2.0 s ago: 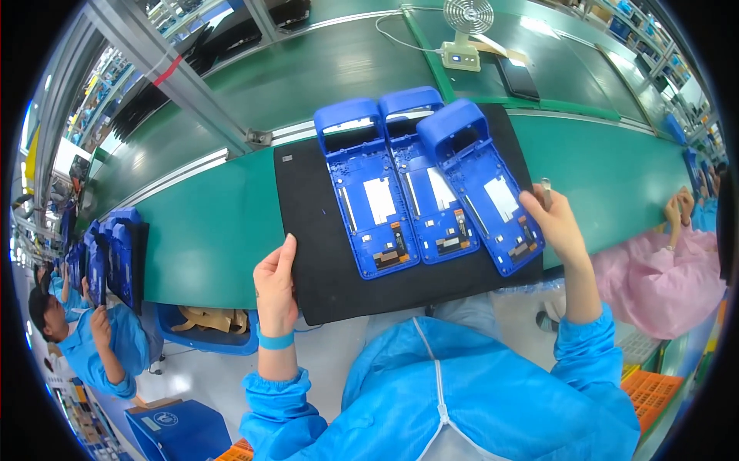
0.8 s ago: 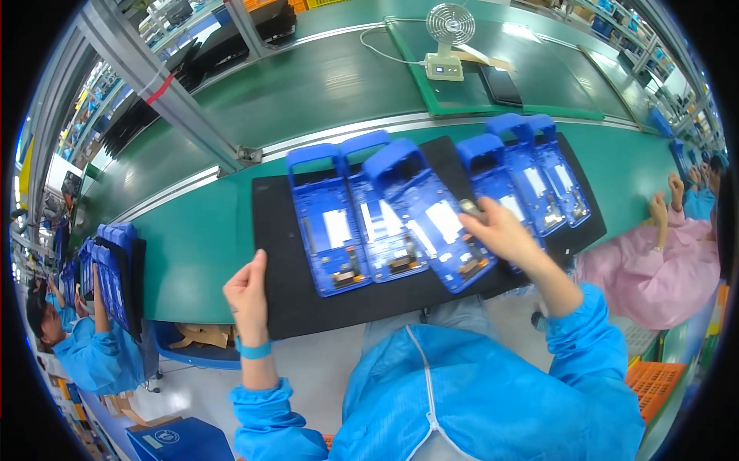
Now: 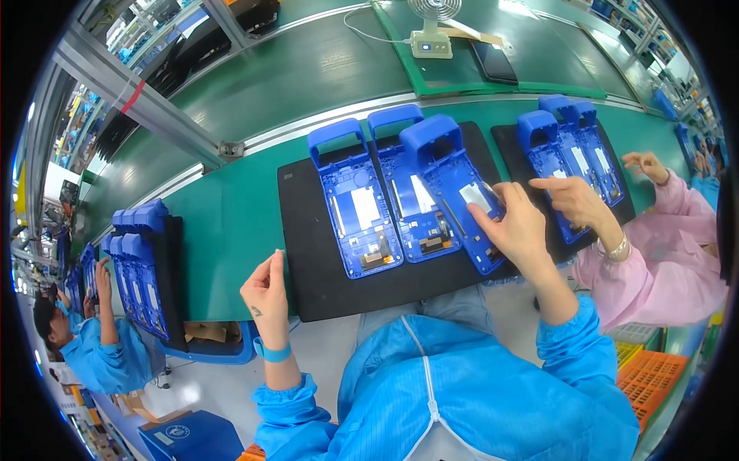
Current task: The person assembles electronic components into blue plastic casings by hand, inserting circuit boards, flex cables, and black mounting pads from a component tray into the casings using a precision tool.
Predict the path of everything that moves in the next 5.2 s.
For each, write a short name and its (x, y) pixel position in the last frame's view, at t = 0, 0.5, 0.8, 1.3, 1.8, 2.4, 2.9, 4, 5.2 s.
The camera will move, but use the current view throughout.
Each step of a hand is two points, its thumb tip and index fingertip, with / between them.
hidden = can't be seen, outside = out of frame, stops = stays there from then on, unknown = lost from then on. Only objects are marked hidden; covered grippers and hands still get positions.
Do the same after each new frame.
blue plastic casing: (462, 196) (460, 194) (460, 194) (466, 200) (470, 197) (483, 187) stops
metal tweezers: (494, 195) (495, 190) (471, 236) (475, 152) (508, 124) (511, 120) (703, 251) (670, 279) (457, 233)
left hand: (278, 256)/(282, 253) (316, 268)/(319, 265) (397, 283)/(409, 279) (399, 279)/(409, 269) (401, 280)/(412, 272) (354, 282)/(372, 277) (171, 384)/(172, 383) outside/(185, 459) unknown
right hand: (477, 210)/(497, 191) (495, 185)/(504, 187) (473, 212)/(455, 237) (464, 161)/(464, 149) (485, 131)/(485, 129) (497, 122)/(504, 108) (698, 238)/(713, 178) (661, 338)/(682, 309) (431, 240)/(440, 233)

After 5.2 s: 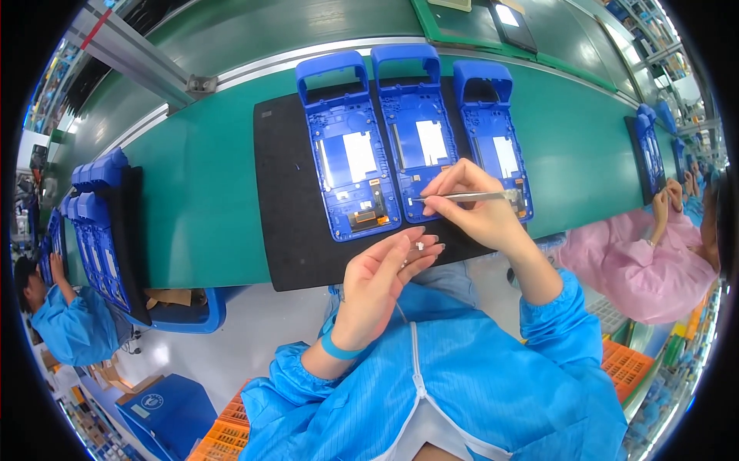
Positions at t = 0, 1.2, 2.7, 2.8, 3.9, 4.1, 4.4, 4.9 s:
metal tweezers: (468, 197) (510, 188) (507, 193) (507, 193) (537, 205) stops
right hand: (435, 201)/(447, 194) (478, 192)/(490, 188) (477, 196)/(489, 191) (478, 197)/(489, 192) (509, 210)/(521, 205) stops

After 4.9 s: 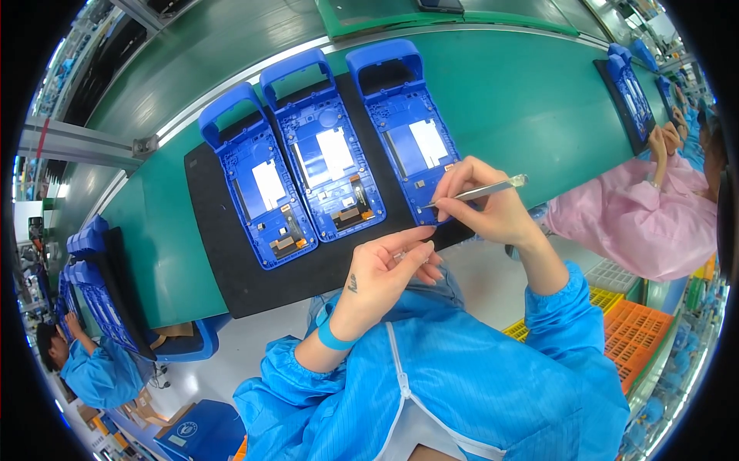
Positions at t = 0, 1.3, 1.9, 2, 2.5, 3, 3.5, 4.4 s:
black mat with blue casings: (316, 194) (316, 194) (316, 194) (316, 194) (316, 194) (362, 161) (512, 97) (512, 97)
blue plastic casing: (409, 133) (409, 133) (409, 133) (409, 133) (409, 133) (440, 120) (521, 73) (521, 73)
metal tweezers: (477, 192) (503, 205) (502, 198) (503, 198) (431, 174) (235, 223) (337, 126) (120, 267)
handful of small silver components: (401, 256) (418, 249) (419, 250) (419, 250) (298, 274) (224, 286) (182, 291) hidden
left hand: (428, 248)/(435, 231) (448, 245)/(444, 214) (449, 245)/(444, 216) (449, 245)/(445, 218) (308, 282)/(318, 259) (179, 306)/(183, 291) (169, 284)/(175, 272) (135, 325)/(144, 324)
right hand: (443, 206)/(455, 197) (471, 206)/(485, 200) (472, 200)/(485, 195) (474, 200)/(487, 195) (403, 162)/(383, 177) (256, 221)/(240, 211) (338, 128)/(346, 126) (119, 286)/(124, 281)

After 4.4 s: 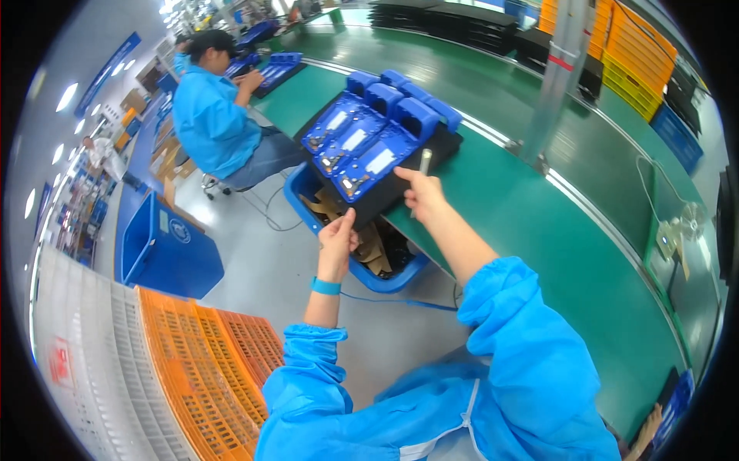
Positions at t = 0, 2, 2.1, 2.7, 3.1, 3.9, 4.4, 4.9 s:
metal tweezers: (424, 167) (521, 175) (525, 182) (425, 204) (394, 191) (395, 201) (399, 204) (386, 208)
black mat with blue casings: (364, 150) (401, 170) (406, 173) (430, 199) stops
black mat with blue casings: (433, 138) (321, 131) (317, 131) (327, 129) stops
handful of small silver components: hidden hidden hidden hidden (310, 178) (355, 193) stops
left hand: (352, 210)/(357, 223) (301, 166)/(297, 182) (304, 167)/(298, 184) (316, 169)/(322, 175) (323, 177)/(329, 174) (354, 186)/(367, 191) unknown
right hand: (396, 171)/(403, 176) (498, 184)/(511, 175) (504, 190)/(520, 182) (444, 189)/(425, 193) (384, 186)/(386, 182) (381, 194)/(386, 194) (384, 198)/(391, 197) (370, 204)/(379, 202)

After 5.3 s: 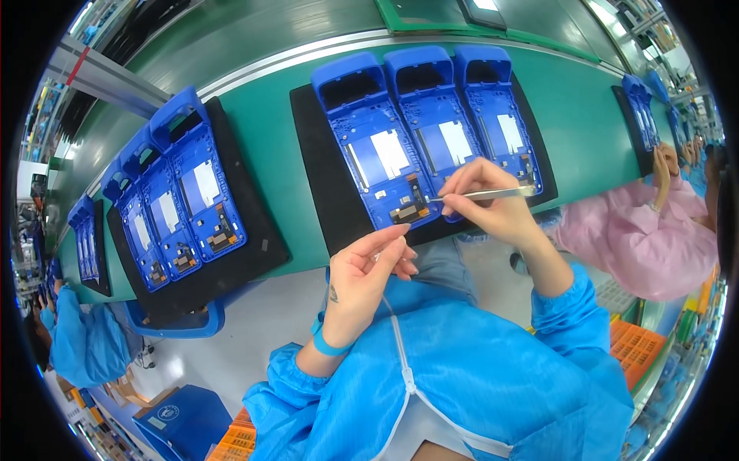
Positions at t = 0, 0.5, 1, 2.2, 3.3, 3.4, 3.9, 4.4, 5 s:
metal tweezers: (483, 195) (483, 194) (489, 223) (498, 205) (529, 197) (529, 196) (544, 210) (539, 197) (558, 213)
handful of small silver components: (376, 257) (393, 255) (408, 254) (418, 258) (446, 248) (449, 248) (468, 243) (472, 247) (479, 239)
left hand: (401, 246)/(408, 228) (421, 248)/(421, 220) (428, 242)/(432, 222) (440, 251)/(444, 239) unknown
right hand: (452, 200)/(461, 194) (450, 201)/(460, 194) (458, 234)/(469, 223) (465, 212)/(476, 205) (503, 198)/(512, 194) (502, 199)/(512, 194) (518, 216)/(528, 210) (515, 196)/(524, 193) (539, 215)/(549, 210)

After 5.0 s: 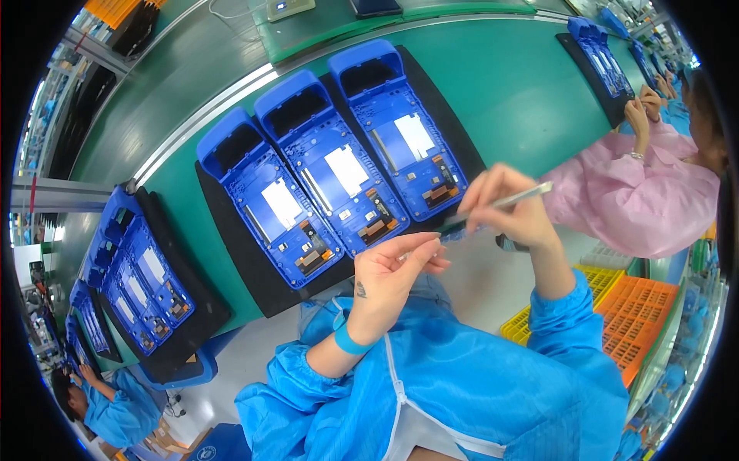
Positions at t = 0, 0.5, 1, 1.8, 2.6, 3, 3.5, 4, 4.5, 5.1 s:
metal tweezers: (499, 204) (510, 179) (513, 181) (517, 185) (541, 219) (528, 218) (514, 224) (263, 276) (302, 214) (240, 72)
black mat with blue casings: (337, 182) (337, 182) (337, 182) (337, 182) (337, 182) (337, 182) (337, 182) (352, 179) (369, 155) (410, 140)
handful of small silver components: (404, 256) (431, 243) (430, 244) (431, 245) hidden hidden hidden hidden hidden hidden
black smartphone: (375, 7) (375, 7) (375, 7) (375, 7) (375, 7) (375, 7) (375, 7) (375, 7) (375, 7) (265, 49)
left hand: (430, 247)/(434, 229) (460, 236)/(444, 202) (458, 235)/(443, 202) (459, 236)/(447, 203) (462, 227)/(456, 214) (437, 225)/(446, 215) (451, 249)/(451, 218) (407, 281)/(405, 261) (293, 300)/(286, 295) (255, 289)/(245, 279)
right hand: (473, 213)/(486, 204) (480, 181)/(491, 178) unknown

